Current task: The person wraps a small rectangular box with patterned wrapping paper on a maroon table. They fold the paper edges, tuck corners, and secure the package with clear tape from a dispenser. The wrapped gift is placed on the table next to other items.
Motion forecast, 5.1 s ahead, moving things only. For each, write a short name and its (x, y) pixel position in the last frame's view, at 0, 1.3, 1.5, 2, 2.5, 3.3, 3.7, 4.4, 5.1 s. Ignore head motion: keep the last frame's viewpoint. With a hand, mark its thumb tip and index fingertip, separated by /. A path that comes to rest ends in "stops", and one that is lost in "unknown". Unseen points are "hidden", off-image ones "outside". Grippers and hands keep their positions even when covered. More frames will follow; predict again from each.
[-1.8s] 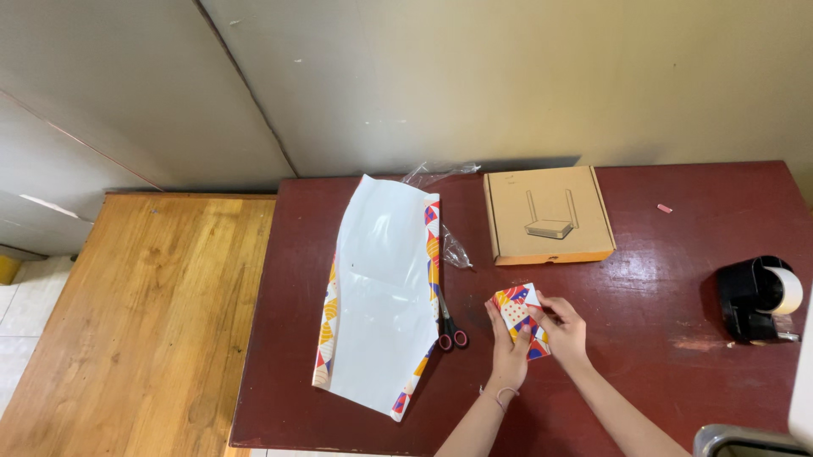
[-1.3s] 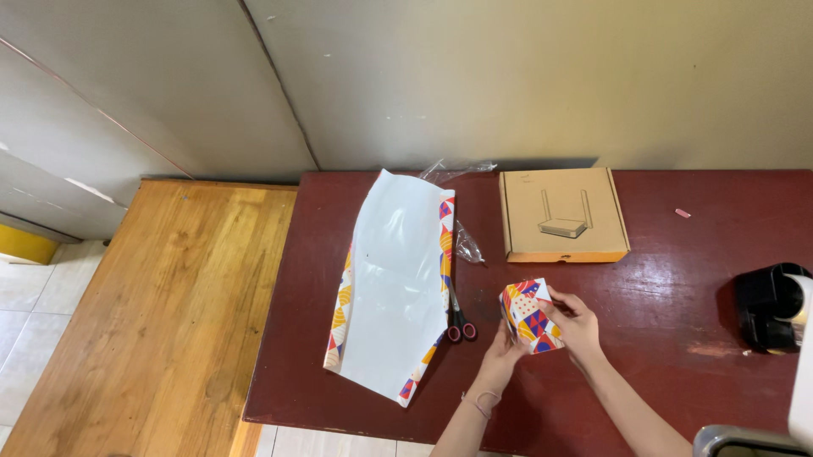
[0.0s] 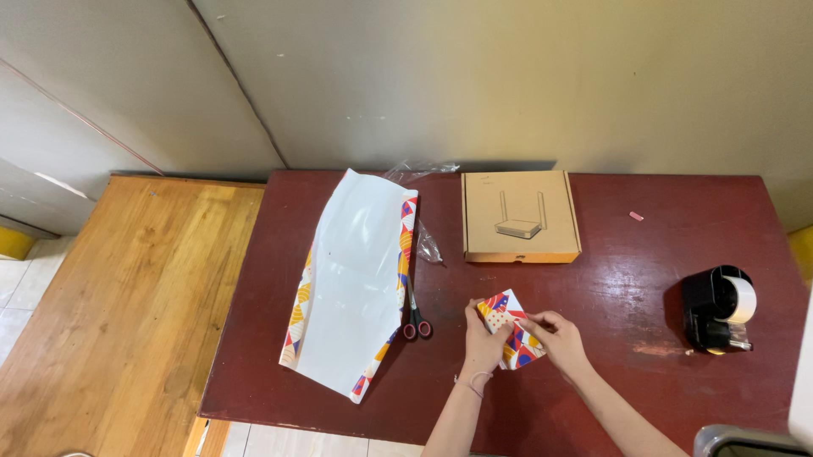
small box in patterned wrapping paper: (511, 329) (517, 333) (523, 332) (569, 340) (607, 350) stops
left hand: (508, 324)/(482, 300) (515, 326)/(490, 310) (521, 325)/(495, 308) (567, 333)/(544, 298) (602, 343)/(581, 306) stops
right hand: (525, 323)/(525, 322) (542, 322)/(534, 322) (530, 340)/(533, 322) (576, 335)/(572, 319) (753, 329)/(761, 326) (742, 332)/(740, 330) (745, 323)/(741, 325) (745, 322)/(743, 321) (747, 336)/(740, 311)

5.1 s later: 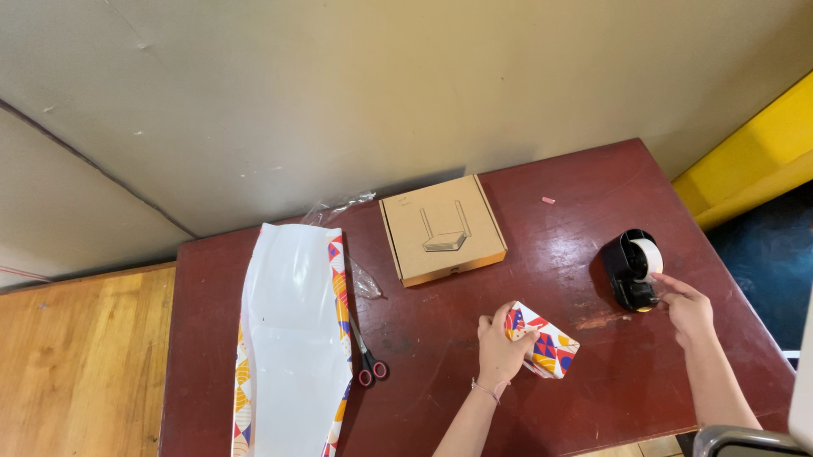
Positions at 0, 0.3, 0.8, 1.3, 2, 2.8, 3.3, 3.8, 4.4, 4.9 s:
piece of clear tape: hidden hidden hidden hidden hidden (634, 318) (606, 314) (550, 329) (544, 330) (543, 323)
left hand: (535, 336)/(514, 303) (536, 335)/(514, 303) (536, 334)/(513, 302) (535, 334)/(512, 303) (536, 335)/(513, 303) (533, 333)/(511, 301) (532, 332)/(508, 301) (533, 330)/(538, 329) (538, 330)/(535, 328) (534, 332)/(531, 331)
right hand: (664, 298)/(653, 277) (667, 302)/(651, 282) (663, 307)/(649, 283) (660, 311)/(651, 282) (654, 310)/(663, 284) (641, 319)/(663, 297) (613, 310)/(620, 276) (556, 330)/(547, 295) (549, 336)/(541, 303) (555, 322)/(552, 318)

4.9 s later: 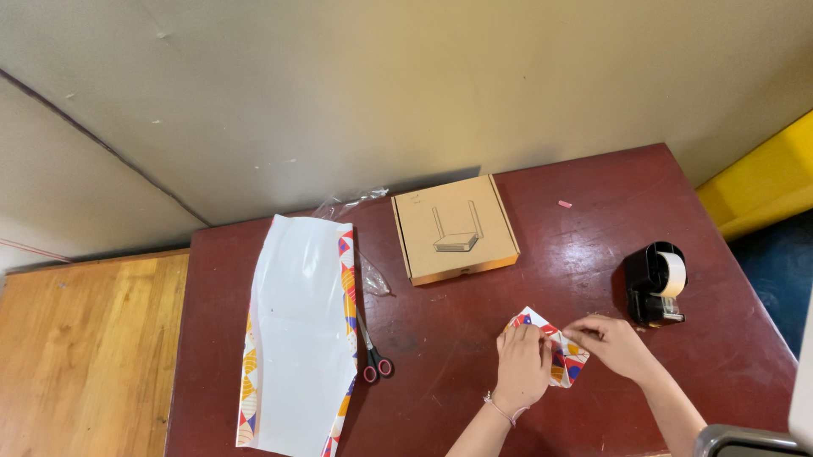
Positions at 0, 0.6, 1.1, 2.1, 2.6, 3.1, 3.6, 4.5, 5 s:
left hand: (548, 343)/(545, 341) (551, 352)/(555, 343) (547, 349)/(532, 310) (546, 350)/(523, 309) stops
right hand: (571, 334)/(567, 330) (573, 343)/(572, 343) (565, 331)/(565, 334) (567, 331)/(572, 336) (562, 334)/(564, 336) (557, 335)/(565, 336) (553, 333)/(567, 338) (553, 325)/(559, 332) (556, 328)/(550, 335)

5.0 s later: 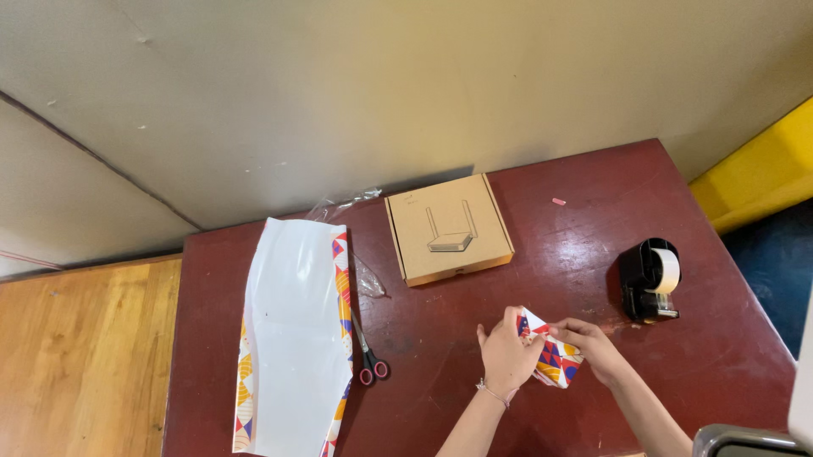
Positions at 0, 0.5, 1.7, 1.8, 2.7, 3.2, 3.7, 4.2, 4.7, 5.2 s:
small box in patterned wrapping paper: (549, 349) (535, 344) (510, 348) (508, 346) (511, 349) (511, 342) (511, 344) stops
left hand: (543, 335)/(524, 313) (505, 314)/(503, 299) (487, 332)/(463, 310) (482, 332)/(462, 313) (497, 347)/(468, 317) (487, 347)/(478, 318) (478, 314)/(471, 325) (483, 306)/(474, 324) (479, 304)/(478, 320) (501, 352)/(484, 347)
right hand: (555, 328)/(549, 335) (528, 361)/(546, 296) (521, 337)/(524, 325) (516, 335)/(515, 329) (519, 344)/(550, 305) (529, 345)/(546, 315) (534, 319)/(544, 321) (529, 314)/(549, 323) (531, 308)/(543, 320) (539, 343)/(541, 354)

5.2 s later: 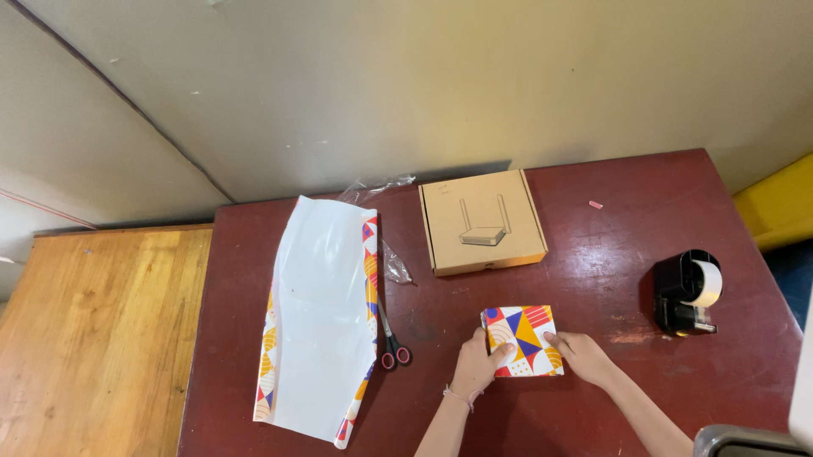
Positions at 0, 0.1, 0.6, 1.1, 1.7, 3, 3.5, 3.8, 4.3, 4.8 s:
small box in patterned wrapping paper: (523, 340) (522, 340) (516, 334) (517, 329) (514, 326) (520, 318) (513, 308) (515, 309) (517, 312) (519, 317)
left hand: (512, 343)/(494, 338) (509, 344)/(493, 341) (504, 359)/(490, 358) (490, 325)/(477, 302) (491, 317)/(475, 297) (507, 333)/(491, 319) (496, 305)/(465, 291) (488, 304)/(468, 293) (480, 292)/(485, 286) (482, 312)/(476, 292)
right hand: (548, 335)/(550, 346) (547, 335)/(548, 343) (543, 352)/(547, 357) (537, 327)/(547, 301) (532, 314)/(541, 292) (550, 314)/(552, 307) (527, 304)/(536, 298) (547, 293)/(551, 289) (544, 289)/(542, 287) (547, 315)/(551, 290)

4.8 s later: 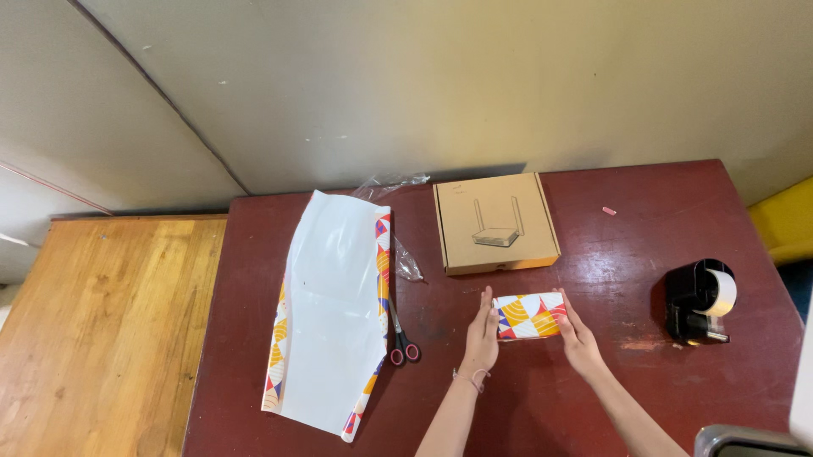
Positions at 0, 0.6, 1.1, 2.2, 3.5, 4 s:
small box in patterned wrapping paper: (530, 316) (524, 324) (517, 323) (515, 326) (519, 331) (522, 331)
left hand: (493, 309)/(487, 289) (504, 327)/(486, 312) (501, 337)/(482, 322) (521, 367)/(474, 313) (502, 363)/(478, 328) (510, 381)/(485, 362)
right hand: (558, 316)/(562, 291) (548, 332)/(548, 316) (543, 329)/(549, 318) (517, 365)/(549, 293) (527, 363)/(550, 317) (544, 377)/(559, 350)

